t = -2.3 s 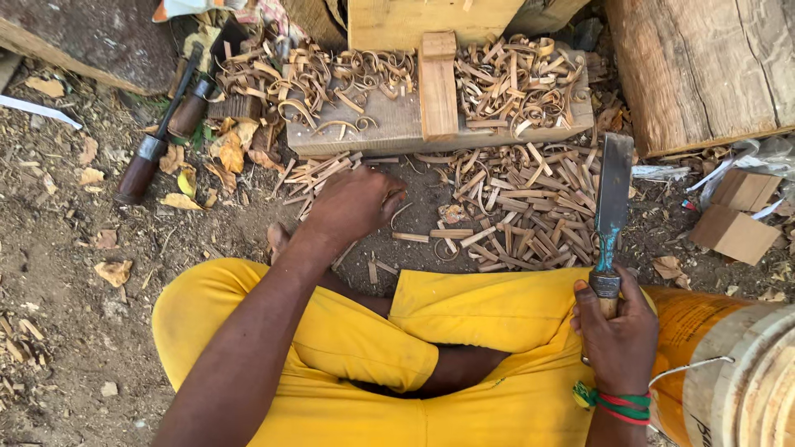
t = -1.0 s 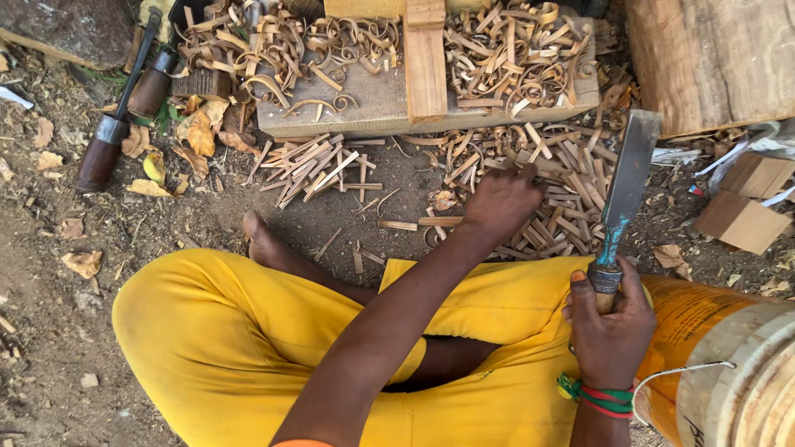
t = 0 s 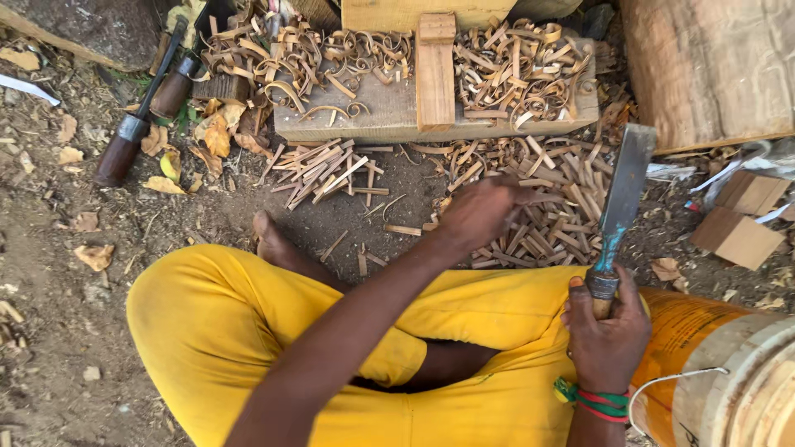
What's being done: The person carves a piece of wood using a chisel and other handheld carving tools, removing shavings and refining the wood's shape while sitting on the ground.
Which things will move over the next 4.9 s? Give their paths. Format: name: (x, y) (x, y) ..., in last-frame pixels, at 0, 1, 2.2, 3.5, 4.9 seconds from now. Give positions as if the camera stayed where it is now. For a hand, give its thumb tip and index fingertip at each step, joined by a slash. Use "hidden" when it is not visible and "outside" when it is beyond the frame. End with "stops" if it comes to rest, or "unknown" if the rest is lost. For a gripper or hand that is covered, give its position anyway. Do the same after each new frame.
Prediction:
wide flat chisel with blue neck and wooden handle: (615, 228) (614, 230) (467, 204) (450, 200) (448, 196)
left hand: (506, 204)/(532, 195) (432, 97)/(431, 92) (421, 110)/(445, 82) (425, 112)/(449, 81) (427, 119)/(447, 87)
right hand: (575, 282)/(593, 264) (577, 283)/(597, 267) (457, 269)/(479, 223) (442, 261)/(457, 223) (439, 258)/(450, 225)

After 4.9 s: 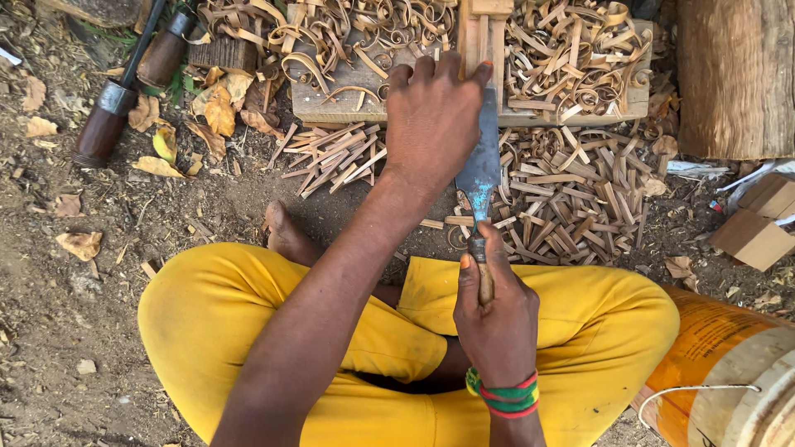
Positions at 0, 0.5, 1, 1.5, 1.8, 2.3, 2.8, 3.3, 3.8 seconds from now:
wide flat chisel with blue neck and wooden handle: (479, 192) (482, 196) (485, 194) (484, 195) (485, 193) (485, 194) (488, 194) (489, 190) (479, 110)
left hand: (456, 100)/(481, 66) (458, 107)/(483, 62) (459, 114)/(481, 66) (458, 106)/(482, 62) (456, 103)/(480, 60) (456, 109)/(480, 60) (460, 109)/(481, 61) (455, 99)/(478, 63) (488, 166)/(491, 129)

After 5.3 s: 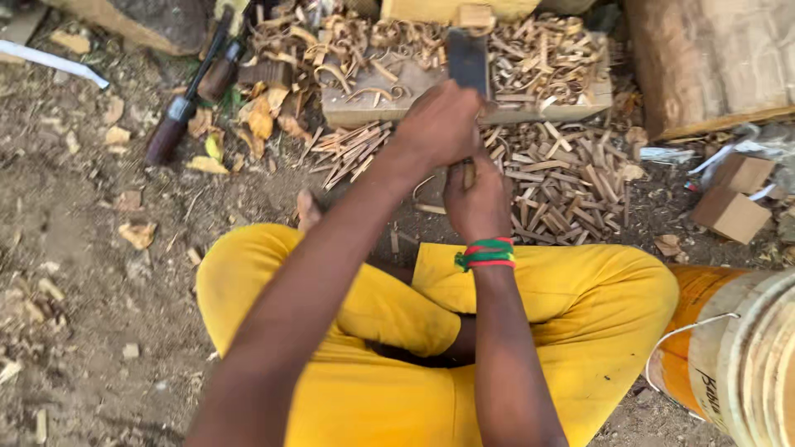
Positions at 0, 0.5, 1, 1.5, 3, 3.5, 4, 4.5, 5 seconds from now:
wide flat chisel with blue neck and wooden handle: (470, 77) (511, 148) (516, 149) (502, 179) (491, 175) (493, 172) (505, 171) (487, 108) (529, 160)
left hand: (472, 126)/(472, 109) (435, 86)/(452, 65) (468, 92)/(481, 71) (463, 98)/(466, 87) (446, 104)/(470, 77) (446, 112)/(468, 79) (482, 167)/(481, 132) (468, 118)/(472, 81) (457, 92)/(473, 64)
right hand: (456, 161)/(465, 136) (499, 201)/(513, 169) (508, 202)/(518, 173) (491, 238)/(514, 203) (482, 232)/(501, 200) (489, 227)/(502, 201) (496, 229)/(508, 201) (473, 183)/(484, 146) (513, 210)/(518, 189)

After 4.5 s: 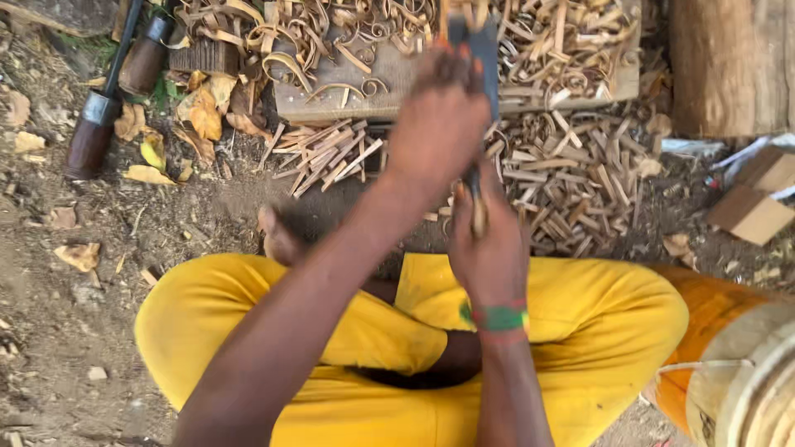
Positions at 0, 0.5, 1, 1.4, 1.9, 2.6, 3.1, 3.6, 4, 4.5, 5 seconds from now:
wide flat chisel with blue neck and wooden handle: (484, 99) (531, 164) (507, 191) (490, 189) (480, 183) (475, 182) (475, 181) (484, 178) (480, 137) (481, 68) (514, 188)
left hand: (461, 105)/(468, 58) (449, 74)/(470, 37) (454, 77)/(463, 54) (444, 76)/(460, 56) (440, 90)/(461, 49) (435, 89)/(461, 47) (434, 91)/(463, 49) (429, 84)/(464, 45) (471, 168)/(475, 126) (473, 83)/(475, 44) (436, 88)/(474, 47)
right hand: (465, 198)/(479, 154) (510, 225)/(517, 194) (495, 254)/(511, 226) (473, 250)/(498, 214) (470, 249)/(489, 215) (466, 249)/(482, 215) (464, 248)/(482, 213) (478, 242)/(490, 213) (464, 248)/(483, 216) (460, 178)/(476, 141) (493, 250)/(511, 219)

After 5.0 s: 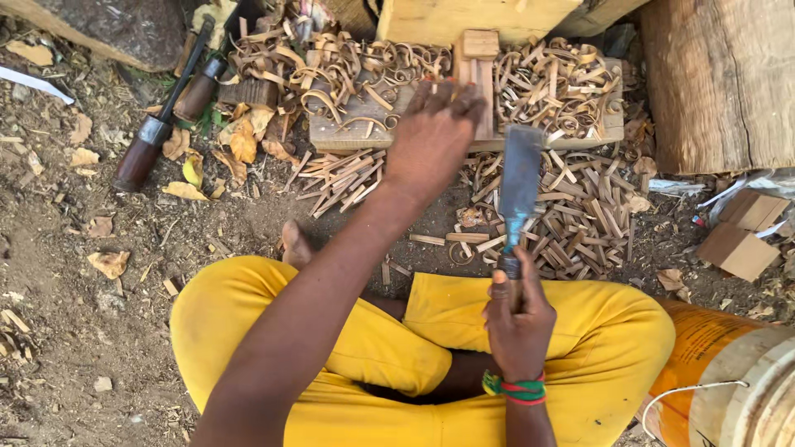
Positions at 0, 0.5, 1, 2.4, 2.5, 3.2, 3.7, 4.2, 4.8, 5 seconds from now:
wide flat chisel with blue neck and wooden handle: (515, 217) (491, 215) (493, 216) (483, 152) (512, 166) (490, 211) (493, 215) (484, 211) stops
left hand: (445, 128)/(480, 95) (441, 117)/(468, 100) (460, 117)/(469, 95) (460, 132)/(473, 92) (458, 124)/(482, 88) (461, 115)/(470, 99) (456, 120)/(471, 103) (436, 127)/(469, 100) stops
right hand: (496, 274)/(513, 246) (480, 270)/(495, 243) (481, 272)/(498, 245) (473, 205)/(493, 168) (491, 225)/(507, 193) (474, 273)/(497, 239) (479, 277)/(502, 245) (475, 273)/(494, 240) (471, 268)/(488, 236) (475, 271)/(488, 237)

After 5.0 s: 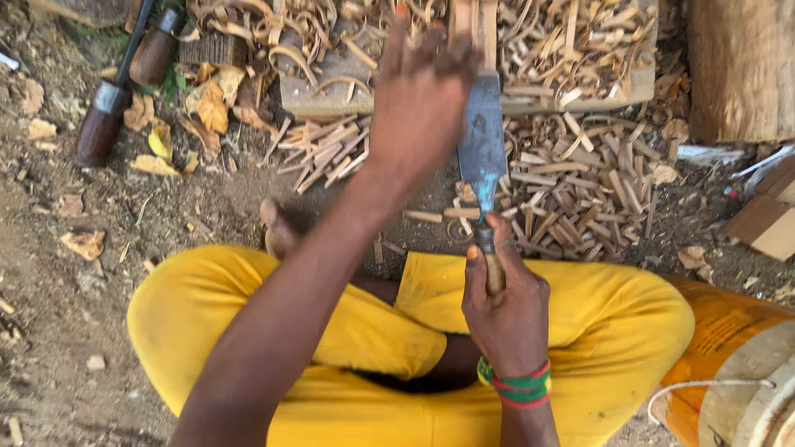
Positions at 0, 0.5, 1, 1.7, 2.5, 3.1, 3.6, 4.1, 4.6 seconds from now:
wide flat chisel with blue neck and wooden handle: (483, 183) (477, 87) (507, 127) (496, 187) (486, 179) (476, 109) (553, 219) (536, 212) (652, 219)
left hand: (436, 88)/(476, 52) (474, 114)/(474, 87) (427, 90)/(453, 70) (454, 78)/(463, 72) (444, 79)/(474, 43) (446, 90)/(475, 39) (449, 82)/(459, 66) (319, 58)/(331, 47) (377, 60)/(383, 53)
right hand: (473, 251)/(489, 214) (460, 213)/(474, 165) (482, 192)/(495, 154) (478, 252)/(502, 219) (472, 247)/(490, 207) (460, 182)/(476, 135) (531, 278)/(547, 246) (520, 263)/(534, 231) (621, 285)/(643, 253)

